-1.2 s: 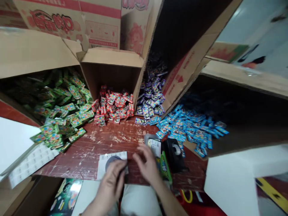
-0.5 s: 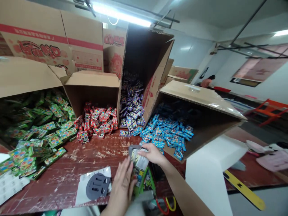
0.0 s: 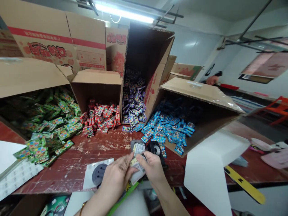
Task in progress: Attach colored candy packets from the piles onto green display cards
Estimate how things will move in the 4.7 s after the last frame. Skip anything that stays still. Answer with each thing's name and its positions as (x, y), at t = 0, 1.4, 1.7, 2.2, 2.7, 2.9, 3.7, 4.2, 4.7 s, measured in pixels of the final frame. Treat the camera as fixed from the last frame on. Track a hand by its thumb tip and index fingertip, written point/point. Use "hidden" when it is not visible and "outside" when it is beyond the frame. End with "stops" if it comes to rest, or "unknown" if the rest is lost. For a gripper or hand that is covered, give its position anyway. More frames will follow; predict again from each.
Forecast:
green display card in clear sleeve: (135, 173) (123, 180) (118, 174) (116, 173) (119, 170) (106, 167) (94, 190) (99, 197) (110, 191)
blue candy packet: hidden hidden hidden hidden hidden (157, 143) (128, 154) (127, 157) (129, 172)
left hand: (134, 168)/(135, 155) (126, 152)/(126, 158) (120, 155)/(118, 161) (111, 155)/(108, 153) (109, 159)/(108, 152) (97, 158)/(99, 152) (97, 169)/(101, 163) (107, 171)/(111, 165) (116, 168)/(117, 176)
right hand: (135, 155)/(136, 161) (126, 177)/(130, 179) (118, 189)/(121, 172) (124, 169)/(129, 158) (145, 155)/(144, 148) (156, 145)/(157, 141) (132, 153)/(133, 144) (130, 156)/(132, 150) (123, 161)/(123, 166)

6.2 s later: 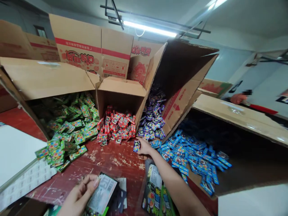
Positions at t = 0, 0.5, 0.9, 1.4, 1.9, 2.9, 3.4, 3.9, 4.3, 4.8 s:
green display card in clear sleeve: (100, 199) (110, 206) (113, 201) (116, 190) (116, 191) (117, 192) (110, 174) (98, 185) (99, 206) (103, 205)
purple candy packet: (137, 146) (131, 159) (134, 165) (120, 167) (122, 156) (116, 157) hidden hidden hidden hidden
red candy packet: hidden hidden hidden hidden hidden hidden hidden (133, 137) (136, 154) (142, 157)
left hand: (98, 179)/(102, 177) (113, 175)/(115, 179) (116, 174)/(118, 174) (111, 174)/(112, 175) unknown
right hand: (139, 152)/(136, 137) (131, 177)/(128, 147) (129, 158)/(129, 156) (123, 173)/(125, 165) (126, 165)/(127, 158) (132, 169)/(136, 157) (125, 137)/(124, 132) (135, 137)/(136, 135) (134, 159)/(137, 155) (142, 160)/(141, 158)

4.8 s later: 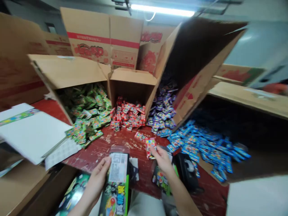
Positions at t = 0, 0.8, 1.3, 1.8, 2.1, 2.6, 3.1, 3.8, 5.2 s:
green display card in clear sleeve: (116, 183) (122, 196) (112, 203) (115, 199) (117, 213) outside outside outside outside
red candy packet: (151, 148) (130, 153) hidden hidden hidden hidden hidden hidden hidden
green candy packet: hidden hidden hidden (112, 137) (130, 149) (116, 172) (115, 180) (114, 182) hidden
left hand: (113, 159)/(117, 158) (117, 179)/(118, 172) (106, 188)/(103, 178) (107, 181)/(101, 175) (114, 180)/(108, 172) (111, 188)/(105, 175) (110, 189)/(110, 176) (109, 189)/(104, 176) (119, 189)/(114, 187)
right hand: (151, 150)/(150, 149) (129, 152)/(131, 139) (112, 175)/(112, 170) (110, 143)/(112, 139) (133, 148)/(130, 144) (118, 166)/(113, 161) (123, 187)/(122, 174) (120, 187)/(121, 179) (108, 173)/(110, 175)

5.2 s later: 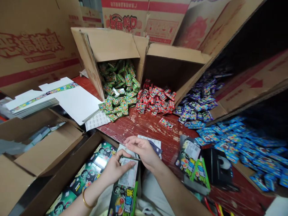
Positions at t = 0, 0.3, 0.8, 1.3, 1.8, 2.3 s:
green display card in clear sleeve: (125, 189) (124, 189) (128, 182) (124, 176) (125, 186) (128, 187)
left hand: (134, 161)/(129, 159) (132, 163)/(127, 159) (131, 174)/(129, 163) (126, 155)/(114, 139) (129, 161)/(127, 160) (132, 157)/(132, 158)
right hand: (126, 147)/(127, 149) (128, 156)/(131, 156) (139, 147)/(139, 148) (138, 184)/(138, 167) (137, 162)/(133, 159) (137, 159)/(137, 158)

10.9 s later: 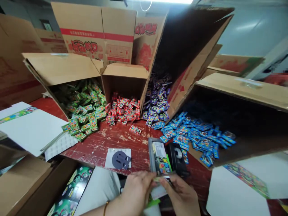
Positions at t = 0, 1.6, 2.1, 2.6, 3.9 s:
green display card in clear sleeve: (155, 189) hidden hidden (122, 173) (130, 185)
blue candy packet: hidden hidden hidden (161, 153) (138, 155)

